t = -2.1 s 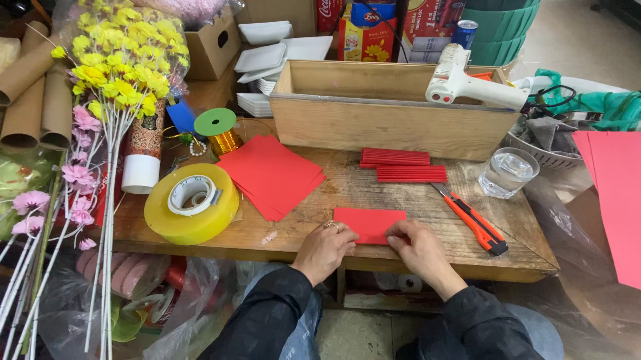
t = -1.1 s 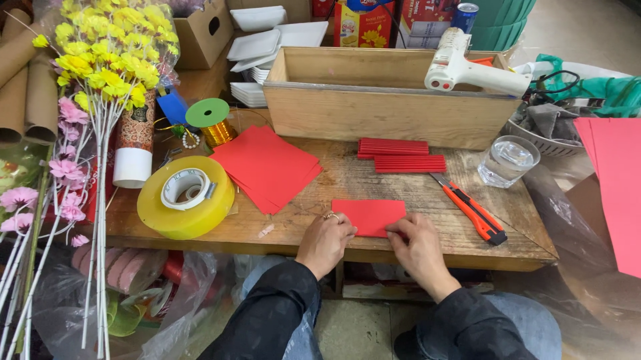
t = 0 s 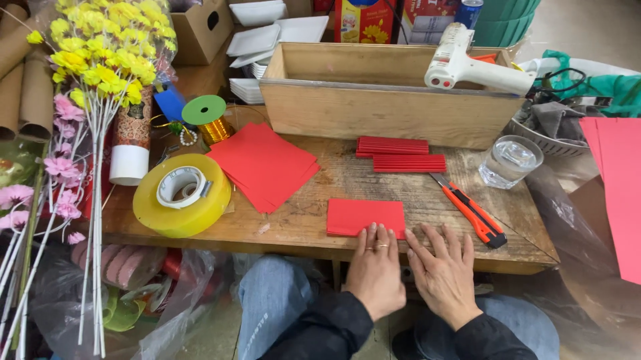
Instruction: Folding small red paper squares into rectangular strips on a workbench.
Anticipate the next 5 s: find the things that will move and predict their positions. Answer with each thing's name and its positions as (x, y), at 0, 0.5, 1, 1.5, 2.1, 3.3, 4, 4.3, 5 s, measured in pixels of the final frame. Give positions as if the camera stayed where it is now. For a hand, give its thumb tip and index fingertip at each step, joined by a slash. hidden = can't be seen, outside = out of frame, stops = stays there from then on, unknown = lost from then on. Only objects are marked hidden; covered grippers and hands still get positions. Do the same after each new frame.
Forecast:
folded red paper sheet: (366, 218) (366, 218) (340, 239) (342, 199) (363, 229) (363, 222) stops
left hand: (399, 282)/(391, 231) (337, 274)/(333, 226) (328, 249)/(333, 259) (330, 223)/(332, 202) (343, 244)/(351, 229) (348, 239)/(350, 237) (348, 242)/(350, 241) (347, 245)/(351, 243) (365, 277)/(354, 230)
right hand: (410, 255)/(406, 232) (412, 255)/(407, 231) (391, 268)/(383, 245) (404, 254)/(406, 230) (393, 248)/(391, 229) (387, 230)/(388, 226) (387, 233)/(387, 228) (371, 252)/(365, 232) (403, 250)/(398, 227)

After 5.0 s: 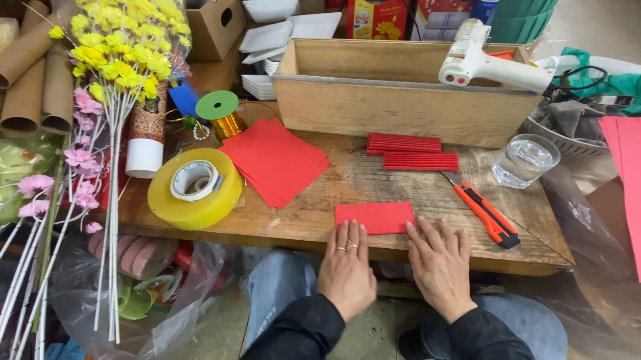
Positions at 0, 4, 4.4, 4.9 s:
folded red paper sheet: (375, 218) (359, 230) (365, 218) (377, 216)
left hand: (373, 272)/(363, 226) (345, 240)/(364, 245) (364, 226)/(353, 206) (367, 228)/(373, 214)
right hand: (412, 246)/(407, 224) (378, 259)/(375, 242) (406, 239)/(396, 231) (415, 232)/(408, 216)

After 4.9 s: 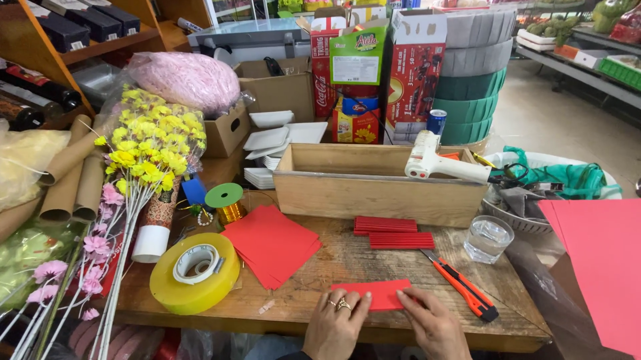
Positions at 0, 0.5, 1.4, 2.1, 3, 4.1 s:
left hand: (363, 306)/(367, 293) (352, 317)/(360, 302) (354, 308)/(359, 305) (359, 308)/(357, 311) (364, 339)/(360, 297) outside/(355, 303)
right hand: (407, 310)/(399, 294) (391, 318)/(387, 304) (389, 305)/(389, 302) (389, 304)/(387, 300) (365, 335)/(366, 303) (415, 346)/(399, 302)

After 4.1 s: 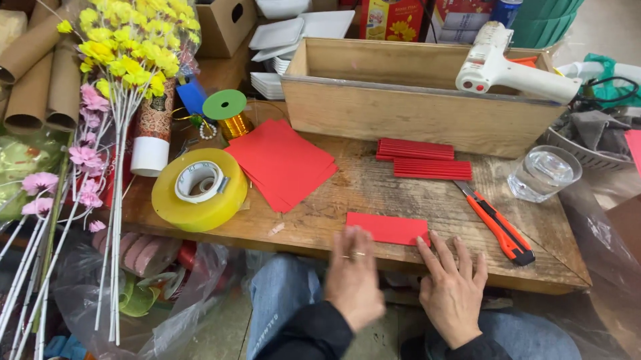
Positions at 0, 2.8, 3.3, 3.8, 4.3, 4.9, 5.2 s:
folded red paper sheet: (388, 229) (365, 251) (388, 272) (388, 231) (386, 233) (388, 229) (389, 228)
left hand: (377, 297)/(369, 236) (370, 277)/(367, 269) (374, 278)/(379, 266) (364, 243)/(372, 234) (369, 241)/(372, 241) (371, 238)/(371, 237) (370, 236)/(372, 233)
right hand: (430, 282)/(419, 240) (442, 294)/(445, 286) (431, 282)/(419, 266) (410, 250)/(407, 238) (408, 241)/(409, 238) (413, 232)/(411, 228) (413, 232)/(411, 227)

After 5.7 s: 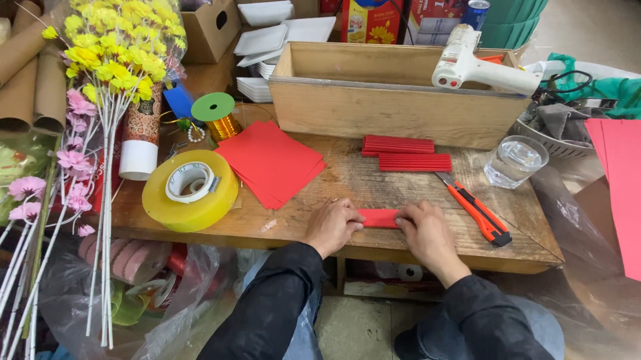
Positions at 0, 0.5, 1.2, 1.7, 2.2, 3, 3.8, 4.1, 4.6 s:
folded red paper sheet: (376, 218) (383, 218) (383, 218) (383, 219) (382, 219) (338, 248) (376, 229) stops
left hand: (360, 227)/(362, 227) (360, 222)/(362, 228) (386, 246)/(380, 223) (372, 257)/(360, 218) (357, 251)/(351, 216) (339, 248)/(345, 255) (351, 237)/(356, 224) (357, 239)/(363, 226) (361, 235)/(366, 232)
right hand: (399, 223)/(399, 218) (367, 242)/(371, 220) (414, 240)/(413, 221) (417, 241)/(414, 222) (417, 240)/(426, 219) (371, 274)/(367, 251) (408, 246)/(408, 222) (392, 241)/(389, 233) (392, 232)/(394, 230)

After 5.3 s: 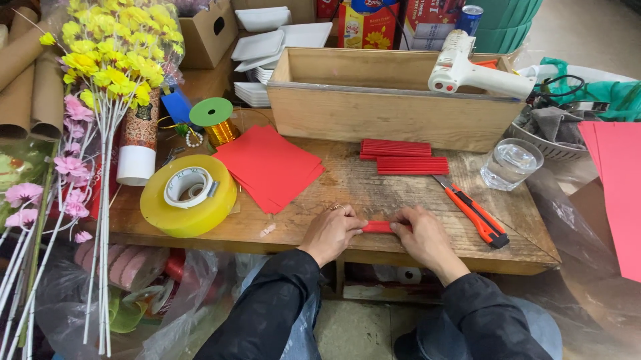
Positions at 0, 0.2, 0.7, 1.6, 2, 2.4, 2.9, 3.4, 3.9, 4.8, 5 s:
folded red paper sheet: (376, 227) (376, 227) (373, 227) (373, 226) (373, 228) (376, 228) (354, 233) (347, 266) (375, 280) (418, 330) (416, 336)
left hand: (362, 232)/(364, 232) (362, 232)/(364, 233) (362, 231)/(364, 232) (403, 271)/(397, 227) (364, 263)/(346, 223) (358, 262)/(340, 223) (336, 258)/(326, 255) (347, 267)/(345, 262) (384, 289)/(369, 294) (415, 334)/(415, 327) (416, 343)/(420, 335)
right hand: (393, 227)/(394, 222) (393, 228)/(395, 223) (382, 240)/(379, 226) (409, 245)/(404, 227) (410, 244)/(406, 226) (414, 245)/(414, 226) (379, 256)/(382, 221) (369, 294)/(377, 262) (389, 313)/(394, 286) (410, 343)/(412, 329) (425, 346)/(411, 329)

